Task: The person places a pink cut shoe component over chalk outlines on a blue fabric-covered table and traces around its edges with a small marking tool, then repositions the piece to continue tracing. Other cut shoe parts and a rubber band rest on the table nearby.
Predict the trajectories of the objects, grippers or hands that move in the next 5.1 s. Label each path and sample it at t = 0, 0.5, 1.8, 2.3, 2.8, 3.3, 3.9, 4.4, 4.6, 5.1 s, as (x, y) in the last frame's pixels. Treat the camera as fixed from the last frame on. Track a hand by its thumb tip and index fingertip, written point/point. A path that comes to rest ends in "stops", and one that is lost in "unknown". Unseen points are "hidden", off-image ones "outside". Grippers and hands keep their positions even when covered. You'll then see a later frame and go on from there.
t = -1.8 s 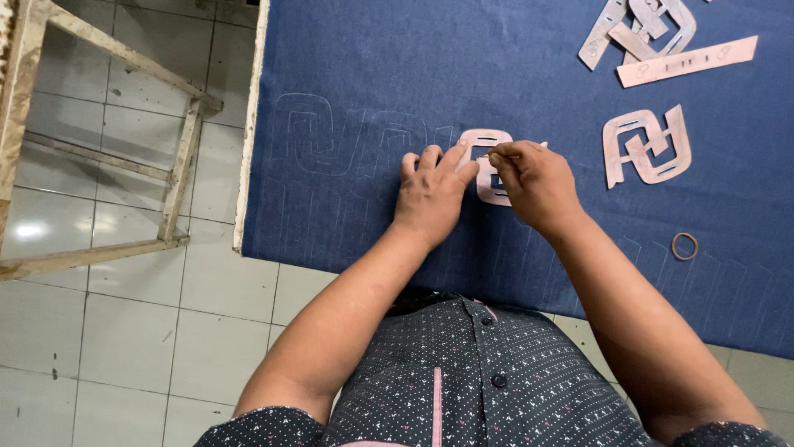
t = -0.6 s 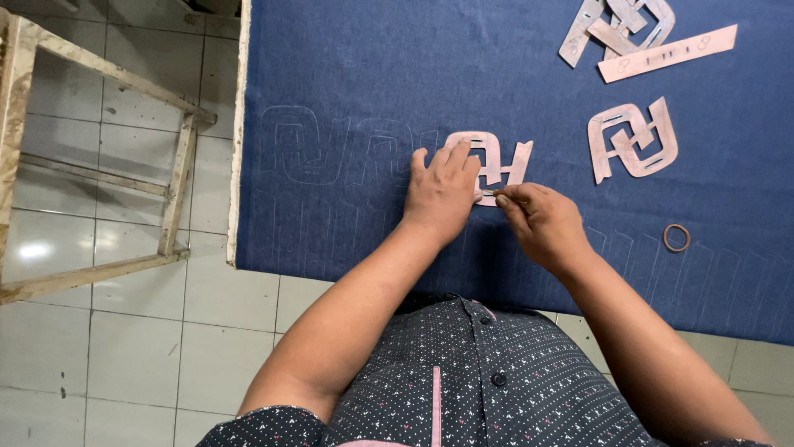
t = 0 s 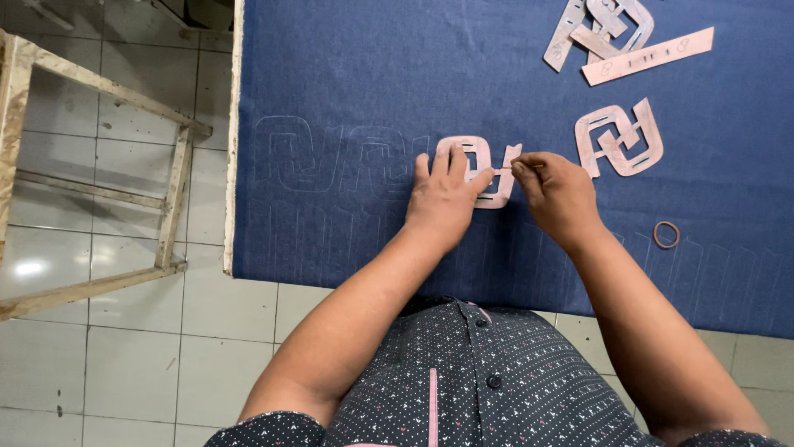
pink interlocking shoe cutout: (479, 171) (477, 171) (479, 171) (480, 171) (479, 171) (475, 171) (477, 171) (467, 172) (491, 175) (571, 182)
pink interlocking shoe cutout: (619, 139) (619, 139) (619, 139) (619, 139) (619, 139) (619, 139) (620, 140) (683, 24) (688, 34) (688, 34)
left hand: (469, 193)/(490, 171) (479, 192)/(501, 171) (447, 179)/(463, 167) (464, 199)/(458, 174) (467, 200)/(460, 173) (463, 196)/(459, 172) (465, 199)/(460, 173) (459, 193)/(447, 143) (477, 183)/(460, 182) (549, 232)/(540, 229)
right hand: (516, 166)/(521, 162) (523, 142)/(527, 139) (475, 208)/(474, 202) (495, 193)/(499, 190) (508, 196)/(512, 194) (475, 147)/(473, 142) (557, 192)/(566, 165) (626, 97)/(635, 64) (603, 133)/(606, 119) (614, 184)/(608, 182)

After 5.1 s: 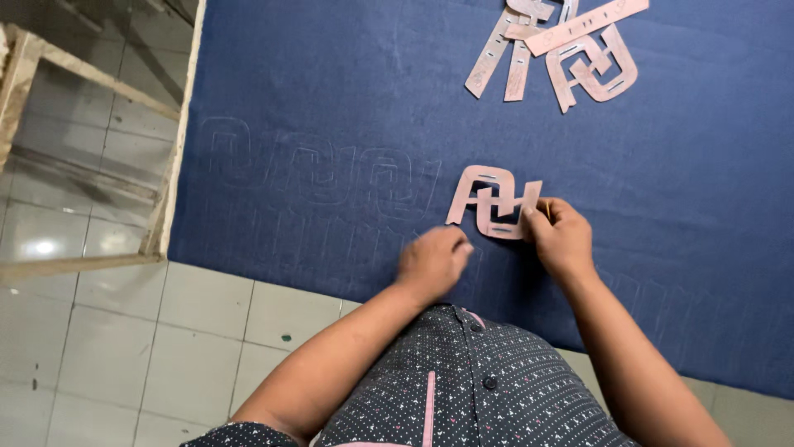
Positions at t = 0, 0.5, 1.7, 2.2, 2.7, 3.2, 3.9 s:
left hand: (467, 248)/(461, 245) (433, 225)/(435, 211) (433, 224)/(435, 209) (434, 225)/(436, 209) (434, 223)/(437, 210) (434, 223)/(436, 209) (474, 227)/(471, 208)
right hand: (530, 208)/(529, 206) (519, 212)/(527, 190) (517, 220)/(522, 192) stops

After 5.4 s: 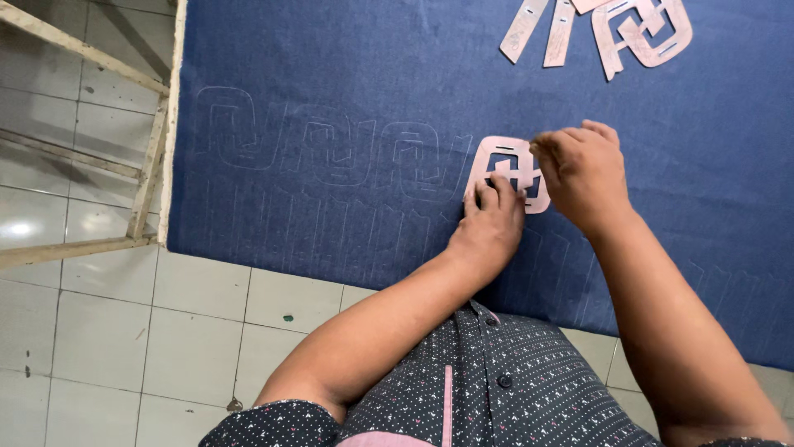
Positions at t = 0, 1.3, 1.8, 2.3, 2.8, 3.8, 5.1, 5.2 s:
left hand: (508, 215)/(512, 187) (495, 214)/(505, 189) (477, 187)/(492, 173) (468, 183)/(477, 183) (471, 188)/(470, 186) (474, 185)/(469, 185) (472, 193)/(496, 176) (472, 191)/(494, 174)
right hand: (535, 146)/(537, 146) (531, 198)/(532, 193) (534, 174)/(535, 171) (529, 157)/(530, 153) (500, 192)/(499, 183) (479, 219)/(474, 209) (529, 144)/(530, 142) (528, 145)/(529, 142)

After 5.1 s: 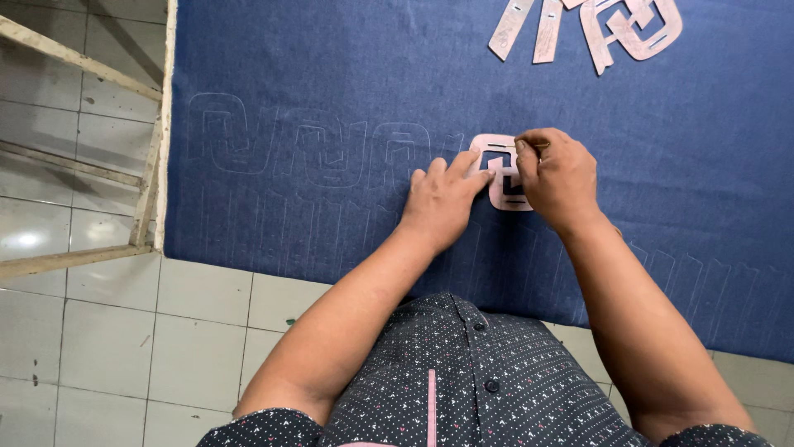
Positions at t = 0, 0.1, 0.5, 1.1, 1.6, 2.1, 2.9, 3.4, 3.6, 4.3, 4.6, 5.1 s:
left hand: (465, 192)/(489, 175) (465, 190)/(487, 172) (468, 187)/(475, 171) (468, 193)/(488, 178) (495, 202)/(490, 185) (494, 201)/(493, 177) (493, 189)/(509, 171) (498, 190)/(518, 168) (499, 190)/(517, 169) (495, 190)/(517, 169) (494, 202)/(496, 171) (468, 180)/(488, 171)
right hand: (520, 141)/(522, 139) (520, 142)/(520, 139) (503, 165)/(507, 160) (516, 156)/(518, 152) (521, 178)/(523, 173) (520, 187)/(519, 179) (547, 174)/(552, 171) (549, 163)/(553, 159) (551, 147)/(553, 144) (556, 185)/(560, 181) (533, 219)/(539, 214) (504, 183)/(501, 176)

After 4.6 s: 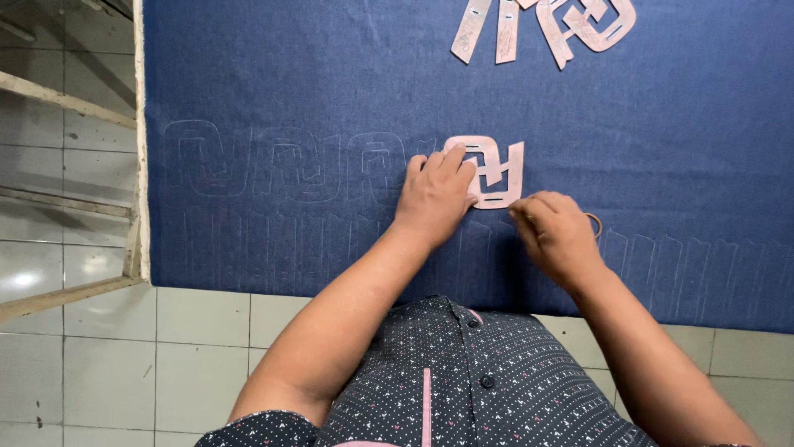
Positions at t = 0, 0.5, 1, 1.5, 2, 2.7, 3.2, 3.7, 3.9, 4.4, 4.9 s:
pink interlocking shoe cutout: (483, 171) (481, 170) (482, 172) (481, 172) (482, 172) (467, 189) (560, 192) (568, 173) stops
brown rubber band: (592, 226) (592, 226) (592, 226) (592, 226) (592, 226) (579, 203) (573, 108) stops
left hand: (473, 202)/(471, 172) (445, 182)/(463, 172) (474, 201)/(468, 173) (474, 200)/(470, 171) (474, 198)/(468, 174) (450, 203)/(444, 202) (541, 238)/(538, 238) (523, 211)/(524, 178) stops
right hand: (511, 215)/(516, 210) (479, 182)/(476, 176) (506, 203)/(507, 197) (501, 155)/(501, 148) (507, 141)/(503, 138) (590, 194)/(600, 190) (589, 199)/(586, 195) (603, 179)/(612, 158) (605, 184)/(609, 161) (610, 177)/(616, 140) (610, 176)/(616, 141)

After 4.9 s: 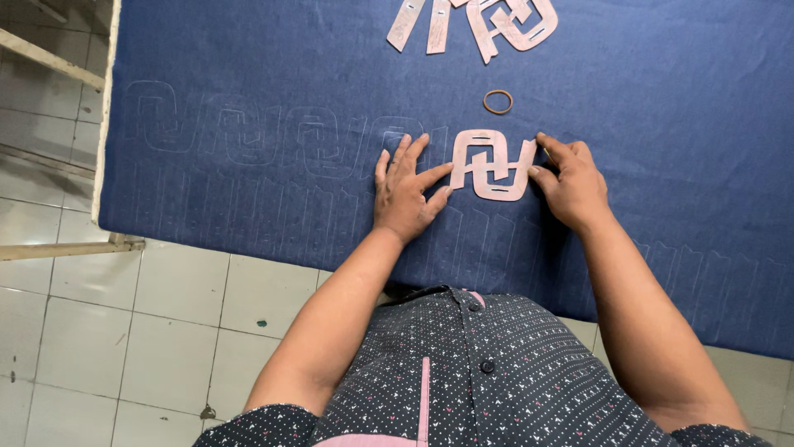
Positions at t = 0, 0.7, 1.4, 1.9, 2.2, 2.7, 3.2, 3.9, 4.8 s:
left hand: (449, 193)/(450, 168) (449, 192)/(450, 169) (450, 191)/(450, 173) (448, 192)/(449, 173) (449, 192)/(450, 174) (474, 191)/(477, 181) (490, 214)/(489, 187) (496, 195)/(486, 173) (485, 201)/(494, 175)
right hand: (533, 171)/(541, 137) (532, 173)/(540, 139) (531, 171)/(539, 139) (531, 172)/(539, 140) (530, 173)/(540, 141) (529, 173)/(539, 141) (466, 158)/(465, 158) (466, 126)/(466, 127) (521, 177)/(521, 174)

